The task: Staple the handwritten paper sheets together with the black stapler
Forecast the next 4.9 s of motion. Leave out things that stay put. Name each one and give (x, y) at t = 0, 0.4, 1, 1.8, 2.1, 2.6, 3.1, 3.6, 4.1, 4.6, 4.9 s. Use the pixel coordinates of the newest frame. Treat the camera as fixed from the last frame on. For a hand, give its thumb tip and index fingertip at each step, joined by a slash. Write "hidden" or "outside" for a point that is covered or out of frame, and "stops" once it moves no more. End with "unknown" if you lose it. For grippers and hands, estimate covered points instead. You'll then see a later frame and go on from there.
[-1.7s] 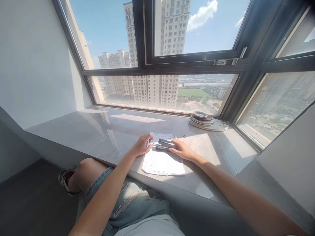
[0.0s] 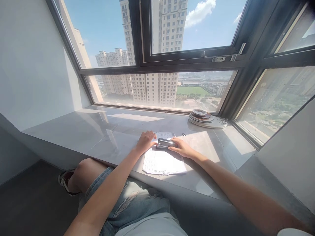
black stapler: (166, 144) (166, 144) (181, 149) (185, 149) (168, 146) (143, 144) (142, 144) (146, 145) (158, 147) (163, 145) (161, 144)
handwritten paper sheets: (164, 156) (164, 156) (180, 162) (180, 161) (165, 157) (140, 156) (139, 156) (141, 156) (155, 157) (160, 156) (159, 156)
left hand: (155, 142)/(154, 140) (156, 142)/(154, 140) (149, 136)/(148, 141) (126, 141)/(126, 141) (121, 140)/(121, 141) (112, 138)/(114, 140) (113, 139)/(114, 140) (114, 140)/(114, 140) (114, 140)/(115, 140) (130, 137)/(134, 137) (144, 134)/(149, 133)
right hand: (169, 147)/(169, 145) (167, 147)/(170, 146) (184, 155)/(184, 151) (178, 140)/(177, 136) (161, 138)/(163, 131) (137, 137)/(139, 130) (136, 137)/(137, 130) (146, 138)/(148, 131) (156, 139)/(156, 132) (162, 136)/(160, 130) (172, 134)/(166, 134)

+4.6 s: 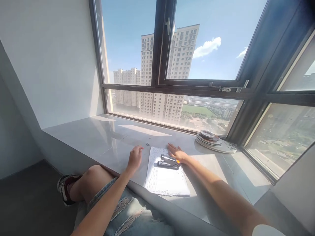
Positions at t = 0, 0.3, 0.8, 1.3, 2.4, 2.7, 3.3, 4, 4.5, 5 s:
left hand: (140, 149)/(144, 149) (154, 147)/(158, 147) (155, 161)/(159, 157) (153, 160)/(153, 154) (151, 160)/(153, 154) (151, 159)/(153, 152) (148, 145)/(160, 140) (158, 150)/(165, 143) (157, 150)/(158, 148) (150, 160)/(153, 157)
right hand: (169, 152)/(167, 146) (180, 152)/(175, 151) (180, 160)/(171, 156) (178, 158)/(172, 156) (179, 159)/(174, 160) (179, 160)/(175, 159) (175, 156)/(171, 159) (175, 156)/(172, 158) stops

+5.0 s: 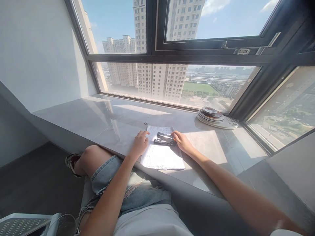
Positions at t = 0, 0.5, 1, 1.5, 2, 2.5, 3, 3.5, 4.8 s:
black stapler: (165, 139) (165, 139) (165, 139) (165, 139) (170, 133) (166, 136) (165, 138) stops
handwritten paper sheets: (162, 150) (162, 150) (162, 150) (162, 150) (167, 154) stops
left hand: (147, 138)/(150, 135) (155, 147)/(149, 133) (155, 147)/(150, 133) (142, 132)/(144, 128) (149, 138)/(151, 134) (145, 137)/(152, 133) (145, 136)/(153, 132) (146, 137)/(154, 133) (148, 136)/(155, 135)
right hand: (175, 135)/(172, 137) (175, 136)/(173, 139) (174, 134)/(173, 139) (168, 143)/(167, 138) (173, 137)/(173, 134) (171, 139)/(168, 136) (175, 142)/(165, 136) (175, 142)/(162, 138) (174, 142)/(163, 140)

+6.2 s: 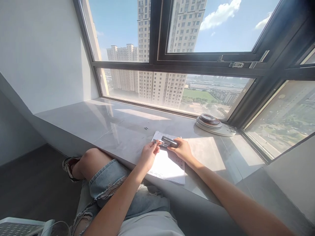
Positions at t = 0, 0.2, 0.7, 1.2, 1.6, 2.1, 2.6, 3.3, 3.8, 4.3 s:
left hand: (158, 143)/(159, 141) (163, 144)/(165, 146) (166, 146)/(166, 154) (165, 145)/(165, 153) (162, 143)/(164, 154) stops
right hand: (169, 146)/(172, 146) (168, 145)/(170, 142) (168, 148)/(164, 145) (168, 148)/(166, 147) (166, 152)/(163, 150) (165, 154)/(161, 152) (167, 152)/(163, 150) (166, 154)/(162, 151) (166, 155)/(160, 152) (167, 152)/(162, 150)

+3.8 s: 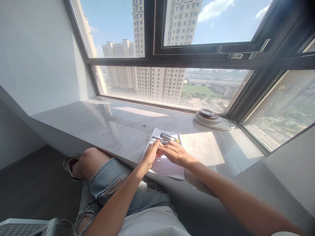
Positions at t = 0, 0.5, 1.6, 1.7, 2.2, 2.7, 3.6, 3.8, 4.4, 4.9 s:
left hand: (159, 139)/(162, 151) (159, 139)/(162, 152) (158, 139)/(164, 151) (161, 140)/(164, 152) (164, 144)/(163, 153) (158, 140)/(159, 149) (161, 140)/(167, 152) (160, 140)/(168, 150) (159, 140)/(168, 153) (159, 140)/(168, 155)
right hand: (164, 152)/(159, 149) (165, 149)/(161, 147) (169, 143)/(166, 141) (170, 142)/(167, 141) (169, 144)/(165, 141) (169, 144)/(164, 142) (163, 149)/(159, 146) stops

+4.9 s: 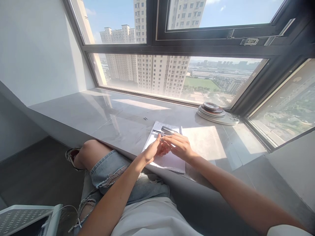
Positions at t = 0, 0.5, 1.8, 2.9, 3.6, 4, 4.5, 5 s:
left hand: (161, 133)/(170, 148) (161, 133)/(169, 144) (149, 120)/(151, 123) (143, 123)/(147, 123) (144, 121)/(147, 120) (147, 120)/(150, 121) (152, 124)/(155, 122) (156, 130)/(157, 127)
right hand: (165, 142)/(162, 140) (184, 123)/(183, 121) (185, 122)/(184, 125) (168, 137)/(166, 127) stops

